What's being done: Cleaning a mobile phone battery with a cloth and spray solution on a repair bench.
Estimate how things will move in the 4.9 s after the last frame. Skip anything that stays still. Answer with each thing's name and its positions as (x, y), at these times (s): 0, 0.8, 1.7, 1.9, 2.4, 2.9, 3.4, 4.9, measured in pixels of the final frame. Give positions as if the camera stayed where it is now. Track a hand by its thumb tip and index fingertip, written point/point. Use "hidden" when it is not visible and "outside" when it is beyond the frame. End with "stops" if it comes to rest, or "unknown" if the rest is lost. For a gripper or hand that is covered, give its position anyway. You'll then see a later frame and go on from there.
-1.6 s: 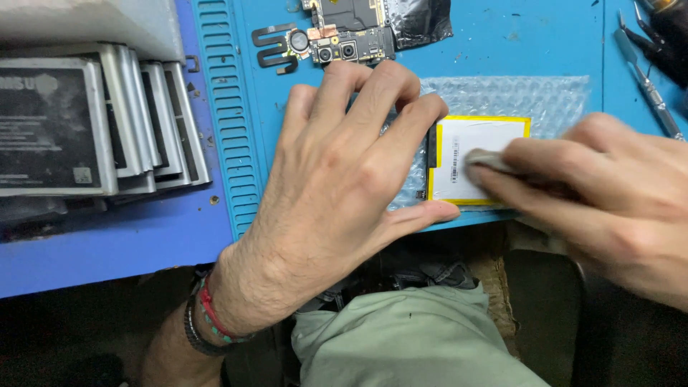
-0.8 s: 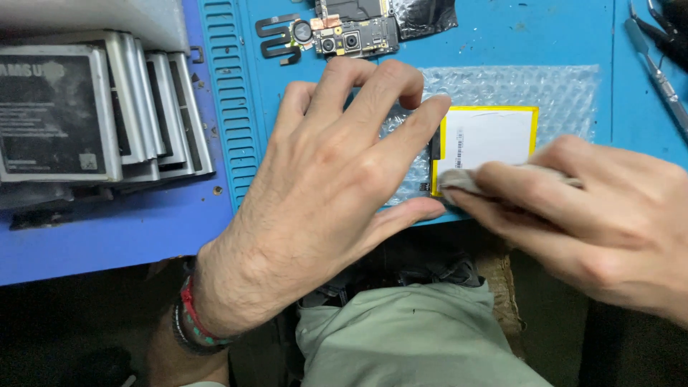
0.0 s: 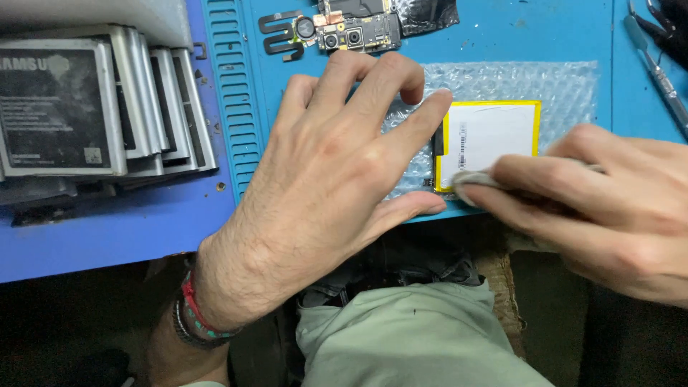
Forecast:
grey-beige cleaning cloth: (505, 188) (514, 188) (502, 181) (538, 177) (530, 148) (524, 116) (504, 118) (567, 125)
left hand: (439, 217)/(438, 102) (439, 219)/(435, 100) (485, 207)/(448, 94) (470, 210)/(451, 100) (490, 193)/(455, 97) (480, 203)/(451, 100) (475, 214)/(443, 107) (466, 215)/(436, 106)
right hand: (553, 194)/(469, 181) (545, 200)/(493, 187) (515, 204)/(485, 181) (570, 211)/(521, 167) (566, 183)/(522, 138) (545, 149)/(511, 102) (539, 156)/(491, 110) (595, 143)/(540, 113)

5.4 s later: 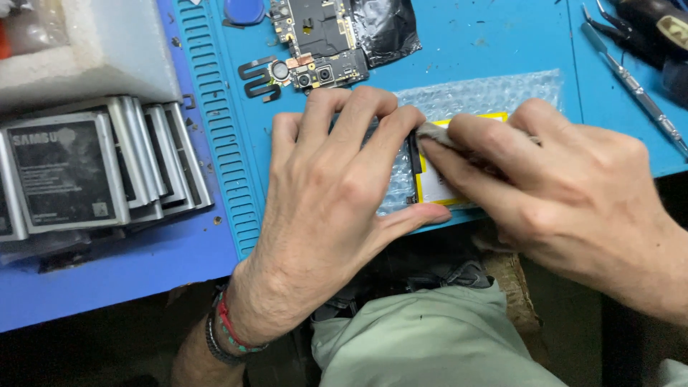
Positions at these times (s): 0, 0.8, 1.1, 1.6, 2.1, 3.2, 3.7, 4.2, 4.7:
grey-beige cleaning cloth: (443, 137) (483, 128) (461, 126) (488, 127) (481, 127) (610, 118) (507, 175) (534, 284) (524, 279)
left hand: (449, 224)/(410, 127) (461, 227)/(399, 52) (455, 226)/(406, 47) (456, 230)/(405, 50) (458, 228)/(406, 50) (450, 222)/(446, 113) (456, 221)/(436, 123) (464, 210)/(443, 118) (526, 276)/(530, 143)
right hand: (473, 154)/(431, 136) (515, 169)/(463, 120) (490, 168)/(445, 123) (526, 151)/(468, 121) (525, 158)/(463, 118) (663, 188)/(593, 122) (562, 204)/(503, 170) (567, 298)/(501, 265) (516, 293)/(480, 277)

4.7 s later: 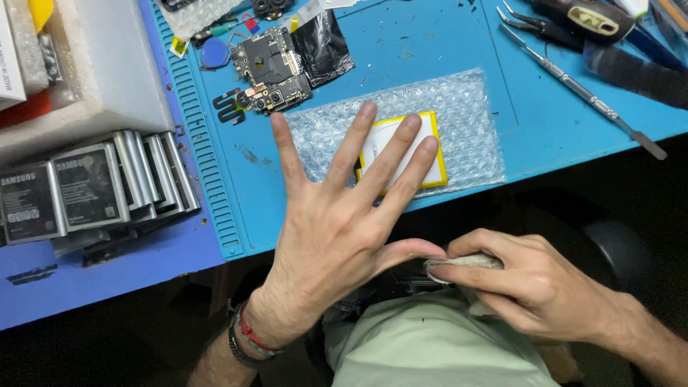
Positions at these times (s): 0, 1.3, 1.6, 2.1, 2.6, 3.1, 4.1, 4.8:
grey-beige cleaning cloth: (473, 267) (446, 302) (466, 304) (439, 305) (425, 341) (462, 326) (461, 295) (452, 361)
left hand: (454, 258)/(436, 138) (437, 319)/(447, 307) (384, 341)/(418, 277) (408, 374)/(405, 318) outside/(397, 312) outside/(404, 383) outside/(279, 360) outside
right hand: (468, 280)/(431, 265) (483, 282)/(478, 270) (538, 246)/(533, 226) (494, 303)/(477, 252) (469, 356)/(453, 340) (497, 239)/(498, 209) (548, 325)/(513, 304) (438, 274)/(418, 236)

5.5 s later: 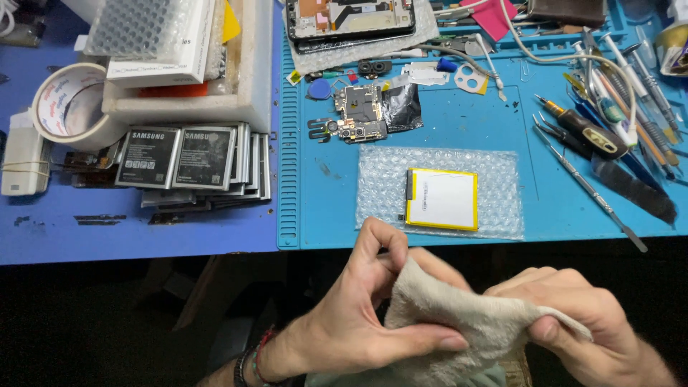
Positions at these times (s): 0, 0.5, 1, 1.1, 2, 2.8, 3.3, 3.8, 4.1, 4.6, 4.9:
grey-beige cleaning cloth: (468, 317) (439, 297) (448, 292) (450, 278) (482, 305) (471, 307) (469, 293) (441, 276) (456, 283) (529, 346) (579, 294)
clear plastic spray bottle: hidden outside (613, 188) (624, 312) outside hidden hidden hidden hidden hidden hidden
left hand: (456, 346)/(409, 266) (466, 326)/(428, 314) (434, 267)/(446, 249) (429, 259)/(458, 241) (457, 279)/(484, 311) (451, 273)/(483, 295) (454, 262)/(465, 300) (422, 245)/(461, 255) (439, 237)/(411, 262) (526, 309)/(518, 320) (460, 257)/(466, 254)

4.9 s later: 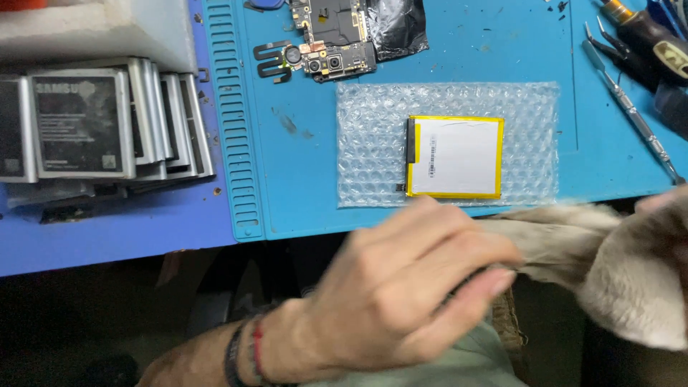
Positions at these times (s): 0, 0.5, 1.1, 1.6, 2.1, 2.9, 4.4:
grey-beige cleaning cloth: (613, 263) (477, 151) (471, 153) (442, 150) (430, 145) (431, 178) (472, 201)
left hand: (506, 273)/(510, 261) (438, 217)/(400, 122) (436, 220)/(399, 120) (435, 222)/(408, 123) (434, 219)/(404, 125) (436, 217)/(405, 124) (438, 230)/(401, 128)
right hand: (647, 217)/(639, 210) (525, 180)/(468, 140) (516, 186)/(465, 147) (503, 181)/(442, 149) (478, 165)/(430, 146) (485, 213)/(433, 178) (525, 215)/(458, 198)

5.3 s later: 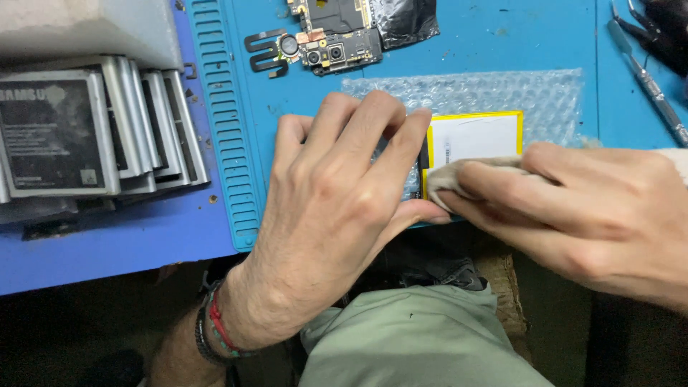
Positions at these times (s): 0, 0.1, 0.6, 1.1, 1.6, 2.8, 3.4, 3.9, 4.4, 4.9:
grey-beige cleaning cloth: (462, 177) (510, 166) (510, 144) (505, 132) (510, 126) (508, 173) (526, 181) (519, 179) (512, 181) (510, 149)
left hand: (444, 226)/(415, 116) (448, 225)/(411, 123) (453, 221)/(414, 129) (454, 220)/(420, 127) (459, 215)/(425, 121) (467, 201)/(430, 118) (474, 211)/(431, 112) (461, 217)/(424, 122) (458, 218)/(427, 124) (454, 226)/(424, 127)
right hand: (527, 212)/(460, 180) (549, 197)/(505, 157) (539, 199)/(504, 141) (546, 172)/(504, 129) (562, 167)/(509, 121) (476, 189)/(451, 179) (556, 219)/(491, 187) (562, 224)/(506, 177) (512, 193)/(480, 166) (556, 183)/(510, 143)

